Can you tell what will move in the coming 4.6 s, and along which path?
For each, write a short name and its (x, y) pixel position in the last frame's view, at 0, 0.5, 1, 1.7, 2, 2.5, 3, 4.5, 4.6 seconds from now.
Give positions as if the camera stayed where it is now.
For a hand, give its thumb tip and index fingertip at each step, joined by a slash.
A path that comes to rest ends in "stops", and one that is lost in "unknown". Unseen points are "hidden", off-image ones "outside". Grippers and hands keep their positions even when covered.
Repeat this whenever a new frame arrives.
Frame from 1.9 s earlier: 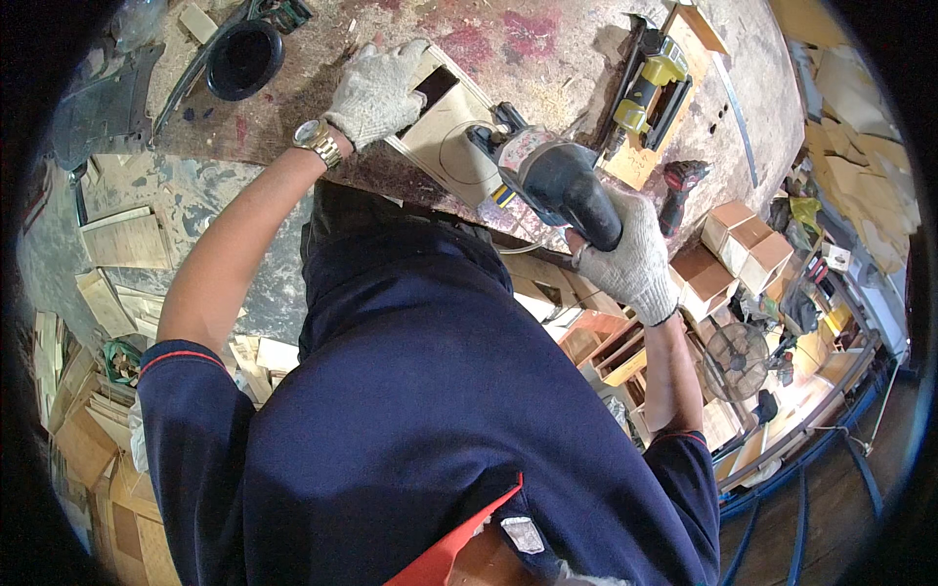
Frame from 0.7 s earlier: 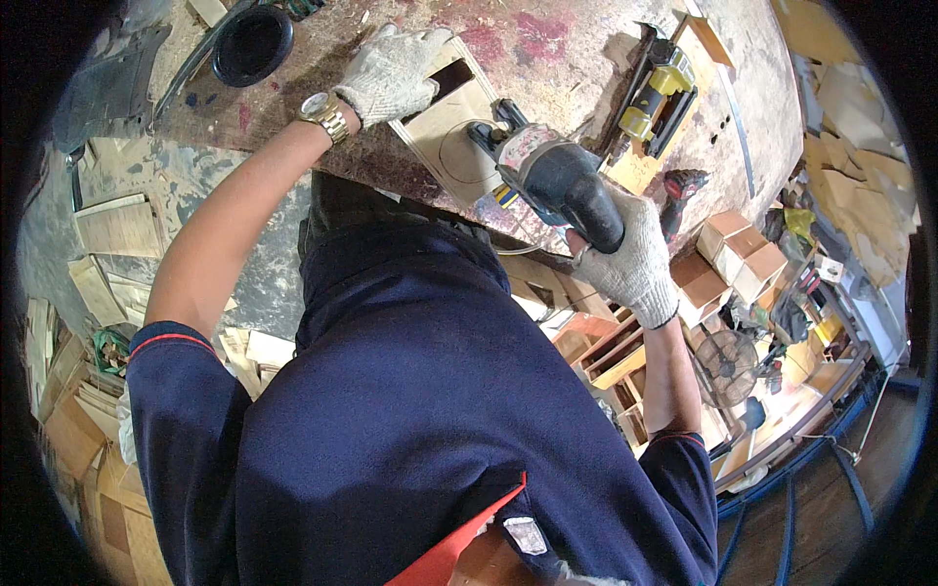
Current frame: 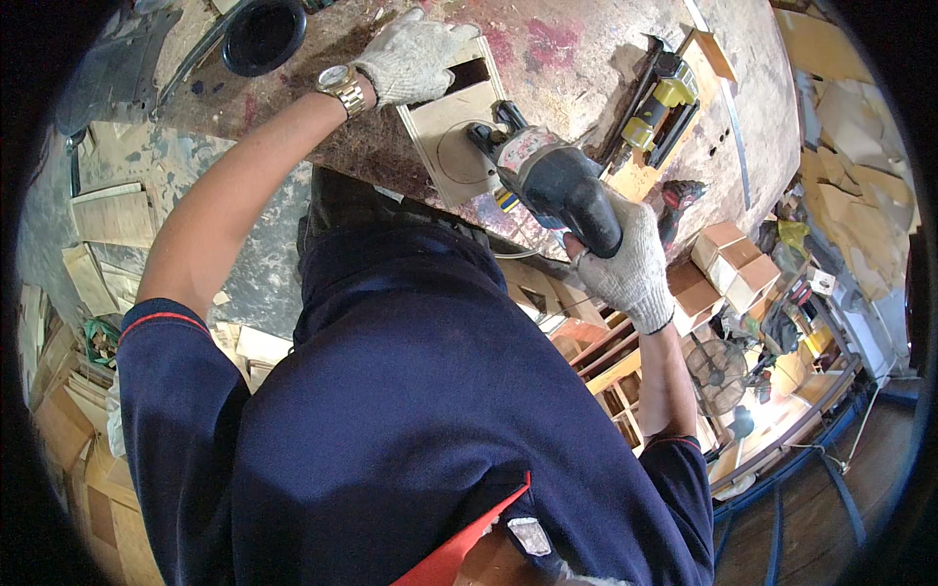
black and blue jigsaw: (551, 177) (549, 175) (546, 171) (543, 163) (543, 161) (539, 153) (534, 149) (518, 132) (521, 130)
left hand: (434, 73)/(466, 32) (450, 69)/(468, 47) (454, 64)/(473, 50) (456, 64)/(473, 57) (457, 63)/(477, 54) (461, 61)/(482, 52) (465, 62)/(476, 53) (478, 60)/(505, 53) (478, 61)/(508, 53)
right hand: (571, 236)/(575, 204) (575, 230)/(580, 202) (574, 231)/(577, 196) (574, 225)/(576, 195) (584, 223)/(574, 184) (580, 215)/(580, 183) (575, 209)/(579, 181) (587, 183)/(576, 152) (591, 178)/(580, 148)

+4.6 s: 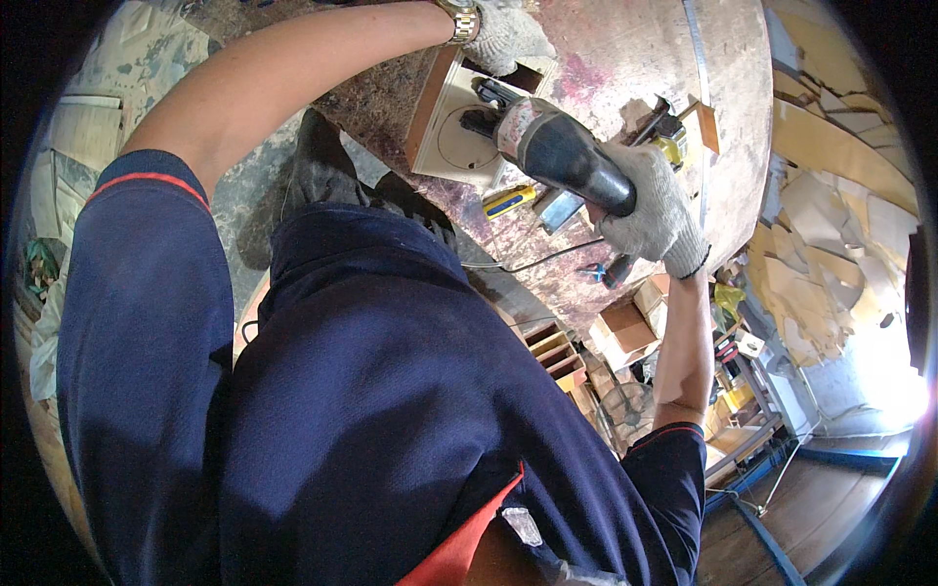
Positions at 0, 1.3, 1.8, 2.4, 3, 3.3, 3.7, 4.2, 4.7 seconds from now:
black and blue jigsaw: (548, 145) (541, 196) (538, 203) (544, 198) (552, 189) (553, 183) (559, 176) (563, 168) (559, 164)
plywood speaker box with slot: (472, 111) (502, 118) (501, 126) stops
left hand: (511, 72)/(537, 75) (453, 111)/(485, 74) (481, 70)/(459, 88) (482, 75)/(457, 96) (481, 78)/(456, 93) (485, 76)/(466, 89) stops
right hand: (598, 203)/(595, 175) (545, 232)/(549, 218) (530, 247)/(539, 245) (542, 249)/(550, 240) (559, 245)/(564, 232) (568, 244)/(570, 222) (577, 239)/(575, 207) (585, 233)/(588, 208) (583, 230)/(585, 201)

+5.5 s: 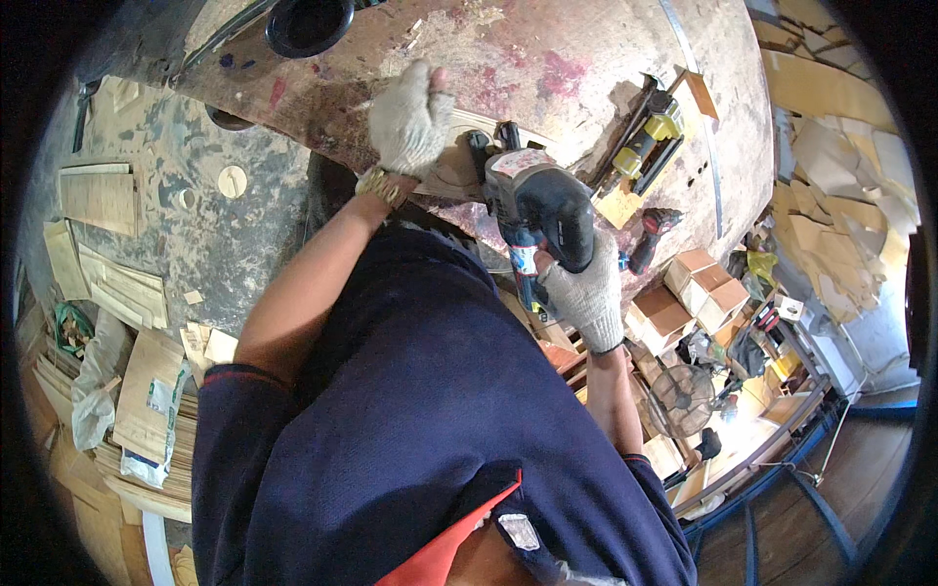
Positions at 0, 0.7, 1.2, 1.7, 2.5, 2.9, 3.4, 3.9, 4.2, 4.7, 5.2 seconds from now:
black and blue jigsaw: (535, 202) (536, 191) (539, 183) (541, 176) (540, 165) (540, 164) (534, 167) (536, 212) (532, 211) (534, 205) (537, 199)
plywood speaker box with slot: (481, 155) (473, 156) (470, 157) (469, 158) (468, 158) (467, 161) (464, 163) (464, 179) (468, 172) stops
left hand: (457, 80)/(442, 86) (457, 108)/(439, 98) (449, 97)/(438, 103) (454, 104)/(438, 104) (456, 116)/(447, 92) (454, 115)/(447, 92) (459, 111)/(458, 88) (493, 110)/(489, 97) (460, 100)/(447, 103) stops
right hand: (543, 256)/(549, 239) (556, 245)/(555, 227) (568, 242)/(563, 213) (574, 237)/(571, 212) (579, 228)/(580, 202) (580, 225)/(578, 194) (568, 232)/(566, 201) (536, 261)/(544, 251) (530, 258)/(549, 236) (535, 258)/(544, 244) (549, 252)/(553, 234)

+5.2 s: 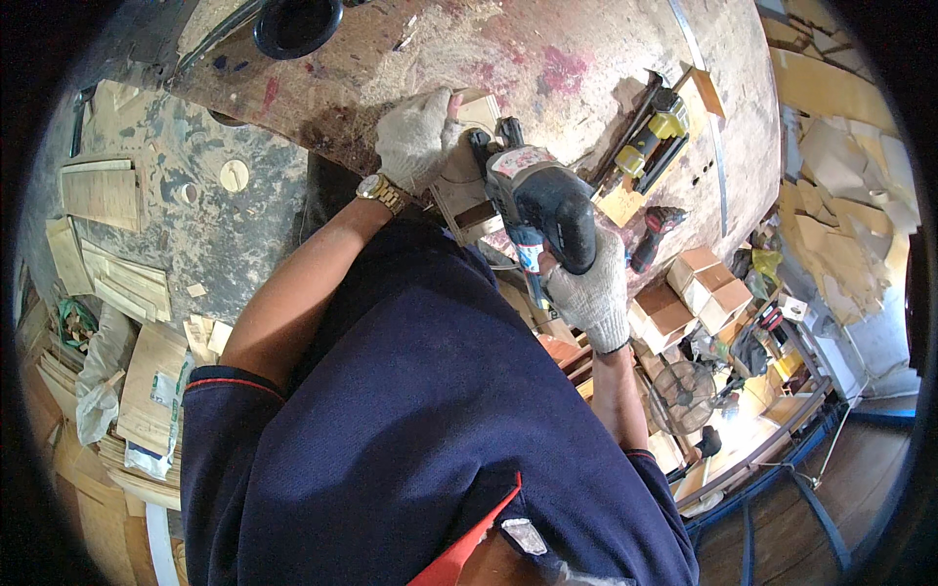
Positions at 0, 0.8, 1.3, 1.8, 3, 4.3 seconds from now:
black and blue jigsaw: (535, 199) (539, 189) (541, 181) (543, 172) (541, 161) (532, 221)
plywood speaker box with slot: (467, 167) (468, 167) (469, 167) (469, 168) (469, 169) (449, 188)
right hand: (546, 254)/(551, 235) (561, 248)/(562, 226) (566, 243)/(565, 214) (577, 238)/(574, 209) (582, 224)/(582, 191) (538, 271)/(545, 251)

